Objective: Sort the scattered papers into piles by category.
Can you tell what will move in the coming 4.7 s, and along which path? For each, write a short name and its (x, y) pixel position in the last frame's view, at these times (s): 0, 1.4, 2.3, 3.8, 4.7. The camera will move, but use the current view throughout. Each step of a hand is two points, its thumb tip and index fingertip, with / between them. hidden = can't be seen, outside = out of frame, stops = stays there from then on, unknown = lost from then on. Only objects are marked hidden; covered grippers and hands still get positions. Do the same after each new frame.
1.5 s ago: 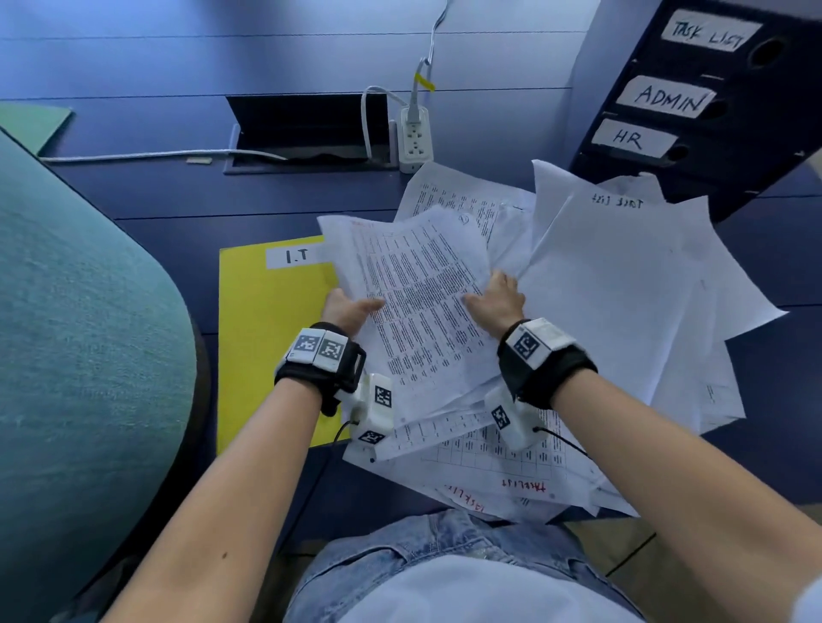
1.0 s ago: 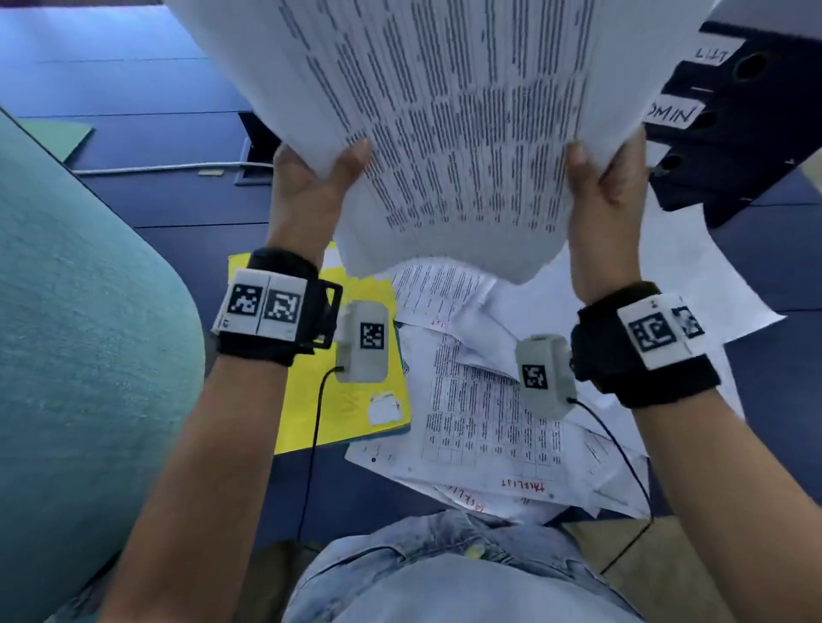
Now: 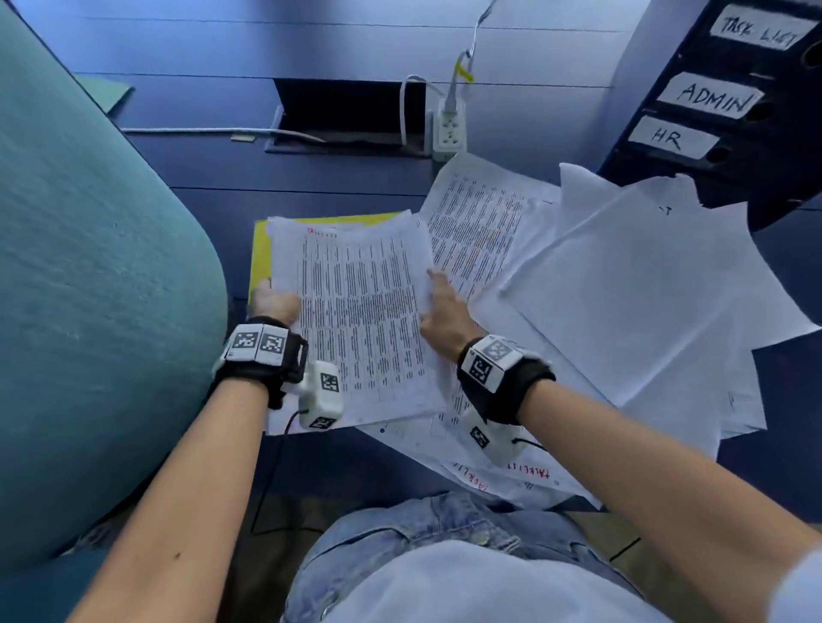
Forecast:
paper stack with red Tasklist heading: (357, 319) (337, 326) stops
Task List papers with circled number: (616, 289) (640, 334) (609, 261) (584, 182) (573, 283)
left hand: (291, 295)/(286, 287) (553, 354)/(549, 355) (513, 256)/(527, 259) (522, 159)/(518, 137) (441, 282)/(464, 283)
right hand: (427, 314)/(429, 266) (674, 294)/(630, 247) (664, 242)/(642, 237) (770, 68)/(772, 55) (623, 292)/(621, 278)

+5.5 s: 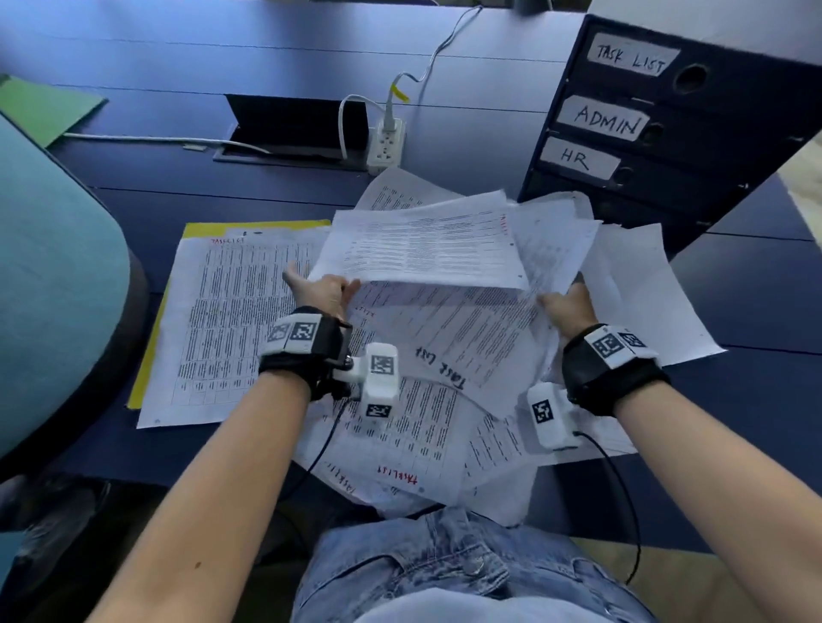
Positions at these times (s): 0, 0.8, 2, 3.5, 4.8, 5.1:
Task List papers with circled number: (469, 295) (507, 262) (515, 295) (503, 193) (249, 305) (239, 317)
left hand: (346, 287)/(311, 261) (318, 294)/(284, 267) (423, 274)/(417, 281) (434, 214)/(420, 199) (206, 273)/(207, 273) (209, 296)/(161, 276)
right hand: (536, 293)/(550, 268) (650, 213)/(625, 207) (606, 274)/(598, 269) (573, 188)/(585, 186) (328, 333)/(332, 323) (334, 305)/(358, 307)

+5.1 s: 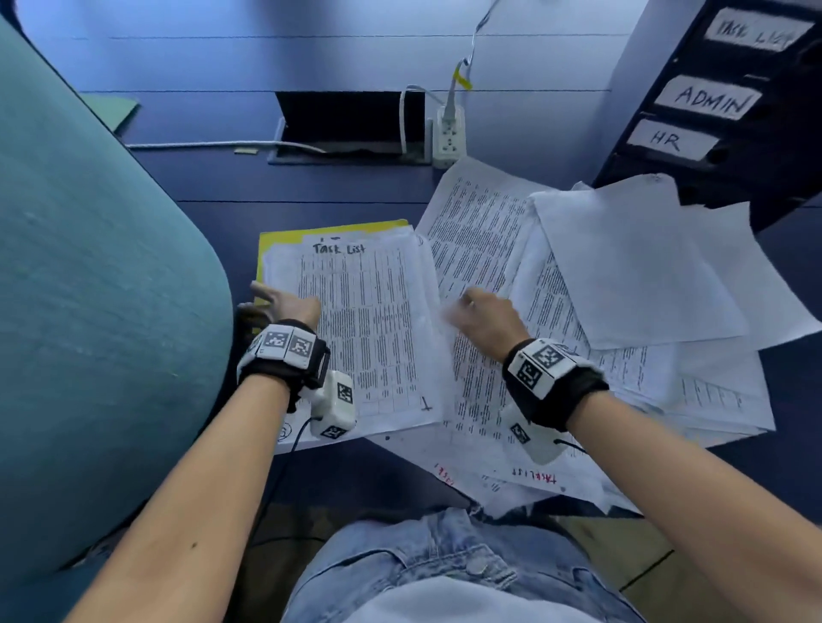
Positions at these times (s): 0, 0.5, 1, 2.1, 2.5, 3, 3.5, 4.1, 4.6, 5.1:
single sheet with black Task List heading: (636, 267) (649, 243) (651, 209) (602, 287) (610, 265) (630, 256) (620, 335) (623, 119) (542, 149) (350, 302)
paper stack with black Task List heading: (559, 308) (559, 308) (559, 308) (556, 200) (519, 231) (503, 141) (623, 235) (719, 101) (624, 159) (352, 307)
left hand: (306, 308)/(253, 290) (483, 286)/(472, 285) (540, 309)/(525, 309) (476, 271)/(468, 275) (456, 278)/(446, 276) (442, 246)/(453, 242) (519, 280)/(509, 281) (521, 197)/(454, 153) (474, 178)/(454, 166) (282, 276)/(276, 266)
right hand: (442, 309)/(461, 308) (626, 299)/(618, 304) (715, 284)/(708, 264) (690, 277)/(675, 276) (691, 300)/(682, 289) (694, 301)/(680, 294) (690, 257)/(648, 276) (676, 216)/(698, 175) (619, 179)/(630, 176) (422, 320)/(421, 303)

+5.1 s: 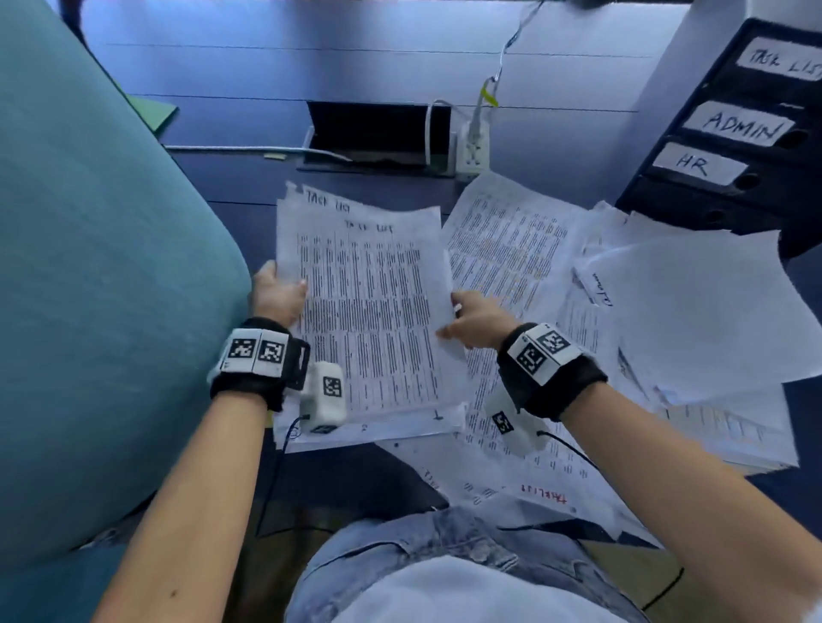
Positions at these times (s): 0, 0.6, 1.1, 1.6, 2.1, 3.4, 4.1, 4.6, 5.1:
single sheet with black Task List heading: (366, 308) (365, 326) hidden hidden hidden hidden hidden hidden hidden
paper stack with black Task List heading: (370, 315) (366, 348) (366, 348) (366, 348) hidden hidden hidden hidden hidden
printed sheet with red Tasklist label: (511, 244) (511, 244) (477, 181) (422, 185) (369, 330) stops
table sheets with red Tasklist label: (533, 411) (533, 411) (533, 411) (533, 411) (533, 411) (558, 309) (566, 316) (557, 321) (565, 306)
printed table sheet: hidden hidden hidden hidden hidden hidden (578, 379) (578, 379) (539, 312)
left hand: (302, 279)/(297, 270) (386, 330)/(352, 275) (416, 267)/(339, 191) (326, 154)/(331, 173) (300, 319)/(295, 306) (438, 357)/(435, 303) (472, 295)/(468, 286) (483, 284)/(491, 282) (458, 278)/(442, 294)
right hand: (436, 331)/(436, 314) (518, 315)/(563, 327) (595, 158)/(583, 127) (476, 129)/(584, 117) (441, 313)/(434, 316) (571, 230)/(574, 237) (629, 324)/(652, 310) (560, 346)/(596, 278) (600, 312)/(622, 316)

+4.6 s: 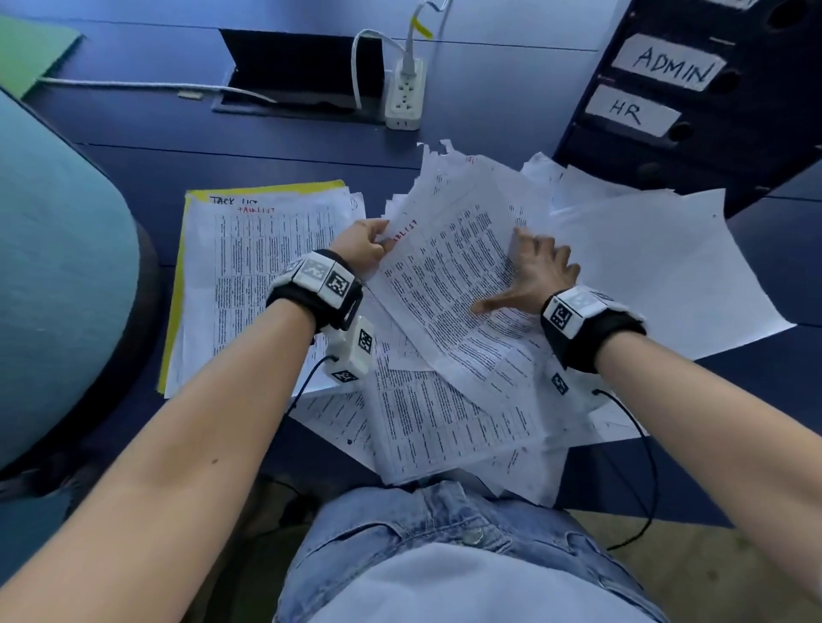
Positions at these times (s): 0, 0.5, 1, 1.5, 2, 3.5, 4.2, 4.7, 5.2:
table sheets with red Tasklist label: (462, 283) (484, 266) (476, 252) (491, 203) (364, 237) (224, 214) (250, 302) stops
printed table sheet: (401, 340) (374, 272) (369, 271) (276, 189) (305, 277) (19, 243) hidden hidden hidden
table sheet with black Task List heading: (443, 417) (443, 417) (443, 417) (443, 417) (443, 417) (443, 417) (443, 417) (445, 366) (472, 321)
left hand: (392, 242)/(403, 240) (366, 235)/(347, 252) (379, 276)/(384, 271) (272, 237)/(259, 219) (370, 286)/(368, 289) (147, 163)/(142, 145) (333, 273)/(299, 222) (340, 296)/(318, 246) (390, 282)/(359, 227)
right hand: (471, 308)/(517, 237) (519, 273)/(545, 278) (529, 262)/(545, 255) (544, 250)/(540, 249) (454, 249)/(480, 236) (337, 231)/(350, 216) (419, 262)/(431, 251) (439, 294)/(454, 292) (494, 255)/(512, 245)

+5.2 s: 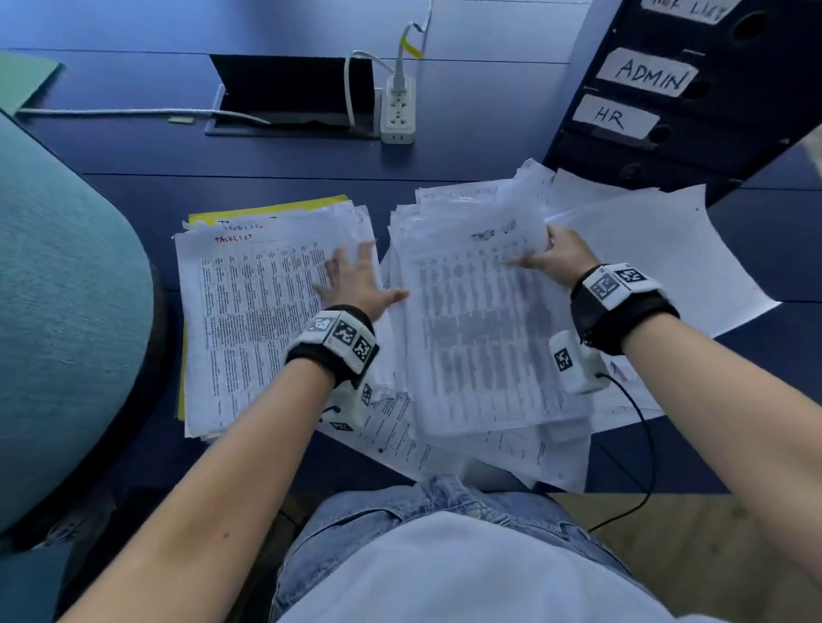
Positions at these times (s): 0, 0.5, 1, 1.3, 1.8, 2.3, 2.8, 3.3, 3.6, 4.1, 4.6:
table sheet with black Task List heading: (488, 321) (481, 341) (481, 341) (481, 341) (481, 341) (481, 341) (481, 341) (481, 341) (481, 341) hidden hidden
white sheet marked Admin: (668, 257) (668, 257) (566, 222) (501, 284) (512, 287) (442, 248) (465, 252) (410, 254) (451, 313) (455, 265) (524, 126)
printed sheet marked HR: hidden hidden hidden hidden (581, 283) (544, 248) (558, 155) (512, 251) (488, 305) (474, 267) (560, 133)
left hand: (406, 289)/(371, 238) (477, 340)/(471, 268) (486, 343)/(471, 274) (502, 261)/(475, 272) (417, 228)/(425, 255) (406, 236)/(413, 252) (393, 210)/(422, 228) (411, 265)/(425, 259) (412, 262)/(389, 270) (447, 234)/(397, 249) (478, 124)/(455, 112)
right hand: (504, 257)/(518, 246) (542, 324)/(566, 264) (575, 243)/(577, 237) (504, 220)/(503, 253) (472, 315)/(476, 283) (511, 280)/(514, 282) (607, 164)/(627, 88) (593, 215)/(585, 222) (548, 270)/(548, 268) (543, 268)/(538, 251) (699, 122)/(745, 109)

